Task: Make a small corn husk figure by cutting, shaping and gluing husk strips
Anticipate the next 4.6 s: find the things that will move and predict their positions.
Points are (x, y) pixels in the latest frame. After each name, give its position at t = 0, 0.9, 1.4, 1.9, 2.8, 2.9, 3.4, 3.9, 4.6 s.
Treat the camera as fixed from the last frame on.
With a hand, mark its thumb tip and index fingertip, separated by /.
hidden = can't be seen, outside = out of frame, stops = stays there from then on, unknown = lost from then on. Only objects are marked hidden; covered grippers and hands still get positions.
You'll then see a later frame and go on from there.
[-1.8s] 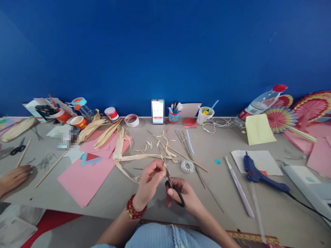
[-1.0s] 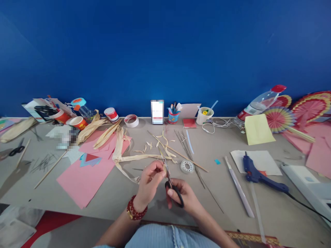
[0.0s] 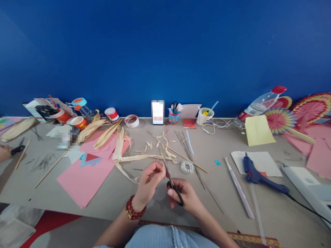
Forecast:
black-handled scissors: (171, 182) (171, 182) (171, 181) (180, 178) (184, 183) (185, 185) (184, 188) (187, 187) (183, 182)
small corn husk piece: (164, 167) (165, 167) (165, 167) (163, 162) (175, 176) (182, 185) (183, 183) (183, 182) (138, 159)
left hand: (163, 172)/(163, 177) (164, 174)/(163, 178) (165, 173)/(163, 178) (163, 164)/(163, 169) (173, 179)/(173, 182) (179, 186)/(179, 189) (180, 186)/(181, 189) (179, 185)/(181, 188) (137, 161)/(138, 164)
right hand: (168, 191)/(173, 196) (168, 191)/(173, 194) (168, 190)/(173, 194) (174, 186)/(183, 187) (189, 189)/(191, 189) (191, 190)/(192, 191) (188, 192)/(188, 190) (189, 191)/(191, 192) (190, 188)/(191, 187)

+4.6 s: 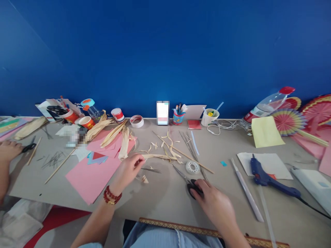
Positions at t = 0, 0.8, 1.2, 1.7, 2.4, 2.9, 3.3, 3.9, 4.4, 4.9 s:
black-handled scissors: (189, 182) (187, 182) (196, 183) stops
small corn husk piece: (144, 158) (137, 142) (153, 154) (168, 171) (172, 167) (173, 167) (173, 164) stops
short thin wire: (151, 170) (151, 170) (151, 170) hidden hidden (159, 162) (172, 163) stops
left hand: (143, 160)/(144, 163) (139, 150)/(140, 152) (150, 157)/(153, 160) (162, 167)/(166, 168) (156, 169)/(158, 171) (159, 160)/(160, 163) (170, 164)/(171, 164) stops
right hand: (196, 188)/(196, 188) (192, 185)/(192, 187) (186, 174)/(181, 176) (169, 174)/(170, 174) (174, 169)/(174, 170) (175, 168)/(176, 169) (177, 166)/(178, 167) (177, 164)/(176, 166) (176, 165)/(174, 164) (176, 164)/(177, 168)

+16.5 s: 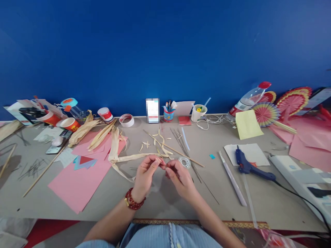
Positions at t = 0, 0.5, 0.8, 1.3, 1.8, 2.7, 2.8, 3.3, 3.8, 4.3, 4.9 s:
small corn husk piece: (161, 162) (162, 164) (161, 163) (163, 164) (163, 166) (164, 168) stops
left hand: (159, 161)/(160, 164) (159, 162)/(161, 165) (158, 161)/(160, 163) (160, 164)/(163, 166) (161, 162)/(162, 165) (163, 166)/(162, 169) (164, 166)/(162, 169) (166, 166)/(166, 169) stops

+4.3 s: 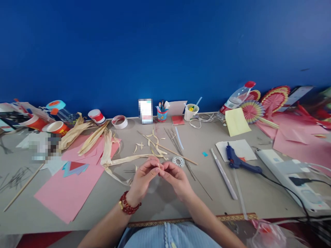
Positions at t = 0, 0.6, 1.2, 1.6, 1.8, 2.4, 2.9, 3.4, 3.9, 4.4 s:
thin wire piece: (170, 134) (170, 134) (170, 134) (170, 134) (170, 134) (167, 133) (164, 133) (158, 161) (158, 165) (159, 166)
right hand: (161, 171)/(163, 173) (161, 170)/(163, 172) (162, 172)/(162, 175) (164, 172)/(164, 175) (163, 172)/(164, 176) (168, 140)/(165, 139) (163, 140)/(163, 141) (162, 160)/(164, 160) (162, 166)/(162, 165) (162, 165)/(163, 165)

